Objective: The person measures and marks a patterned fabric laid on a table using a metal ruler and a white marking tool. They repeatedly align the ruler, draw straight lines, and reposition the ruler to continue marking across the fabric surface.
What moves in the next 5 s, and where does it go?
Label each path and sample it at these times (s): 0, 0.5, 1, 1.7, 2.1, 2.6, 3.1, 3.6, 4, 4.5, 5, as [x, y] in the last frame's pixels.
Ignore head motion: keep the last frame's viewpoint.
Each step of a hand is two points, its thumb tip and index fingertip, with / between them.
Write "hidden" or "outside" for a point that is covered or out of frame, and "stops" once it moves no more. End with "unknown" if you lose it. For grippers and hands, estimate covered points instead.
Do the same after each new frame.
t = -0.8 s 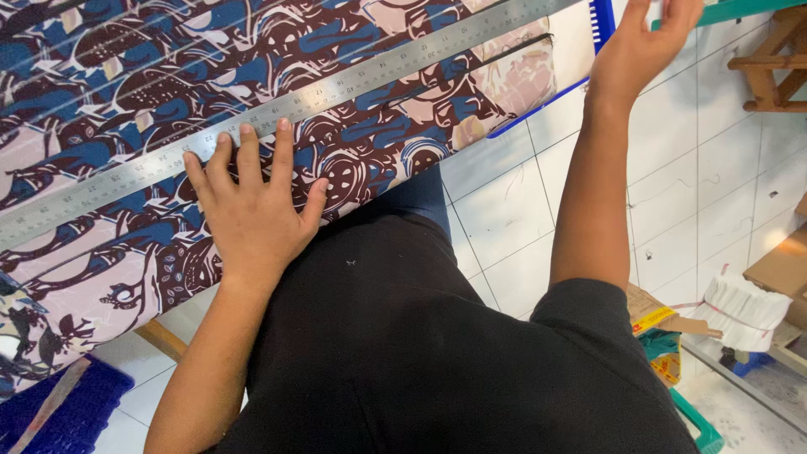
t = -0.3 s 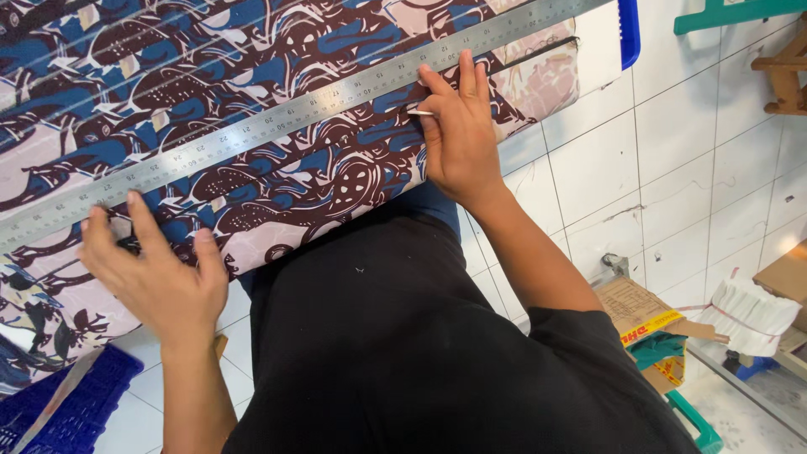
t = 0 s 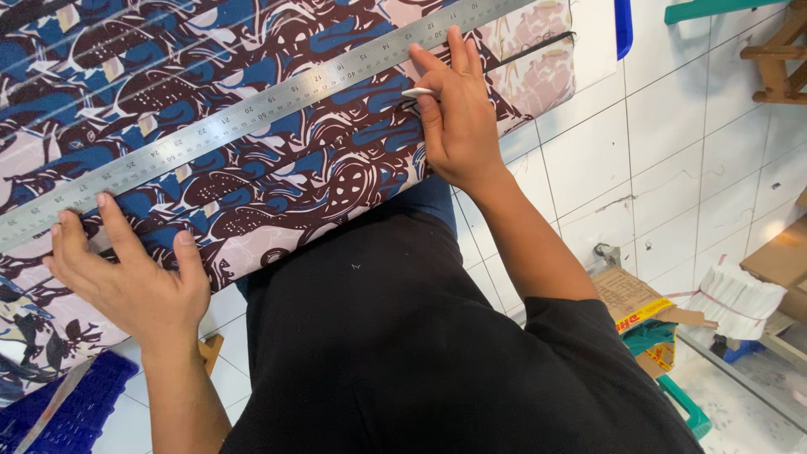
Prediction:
long metal ruler: [252, 113] [255, 110] [254, 106] [258, 105] [254, 101] [246, 103] [233, 101] [235, 95] [237, 97] [240, 86] [247, 79]
white tailor's chalk: [419, 92] [421, 85] [420, 76] [424, 72] [426, 63] [420, 64] [414, 58] [414, 53] [418, 58] [422, 52] [365, 9]
left hand: [181, 243]/[108, 208] [183, 240]/[109, 205] [188, 237]/[114, 202] [190, 229]/[112, 203] [185, 233]/[96, 207] [182, 232]/[89, 207] [178, 230]/[83, 204] [176, 224]/[86, 197] [183, 228]/[100, 196] [342, 142]/[292, 77] [349, 136]/[306, 72]
right hand: [421, 93]/[423, 87] [422, 84]/[421, 74] [424, 73]/[423, 70] [430, 73]/[421, 50] [427, 61]/[421, 28] [420, 63]/[418, 37] [415, 58]/[407, 25] [417, 53]/[404, 19] [418, 54]/[413, 46] [424, 51]/[420, 33] [385, 10]/[374, 1]

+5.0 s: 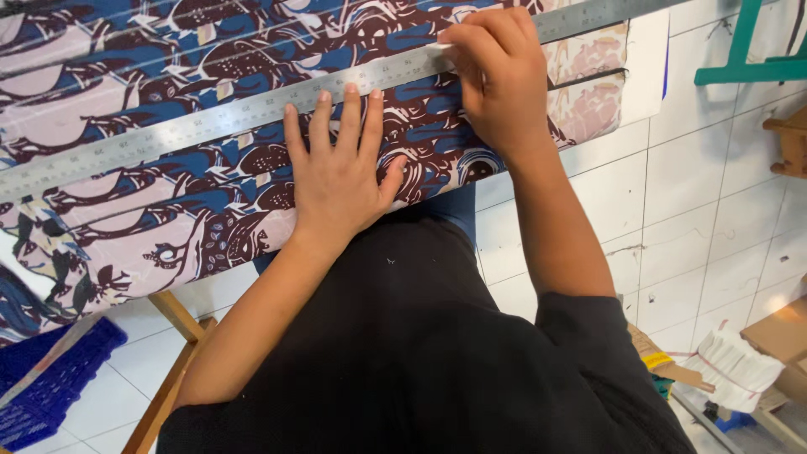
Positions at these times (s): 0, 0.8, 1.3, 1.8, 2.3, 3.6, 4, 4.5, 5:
long metal ruler: [322, 92] [271, 102] [280, 97] [287, 85] [329, 87] [330, 78] [323, 84] [264, 130] [257, 223]
white tailor's chalk: [441, 48] [235, 95] outside outside [342, 65] hidden outside hidden hidden
left hand: [401, 157]/[375, 94] [407, 174]/[376, 110] [401, 167]/[379, 112] [406, 163]/[360, 82] [416, 163]/[372, 100] [405, 156]/[364, 92] [387, 181]/[355, 126] [225, 162]/[195, 135] [238, 230]/[207, 198]
right hand: [458, 52]/[451, 42] [252, 93]/[227, 83] [17, 162]/outside outside [359, 65]/[343, 54] outside outside [758, 80]/[743, 68] [734, 90]/[720, 80]

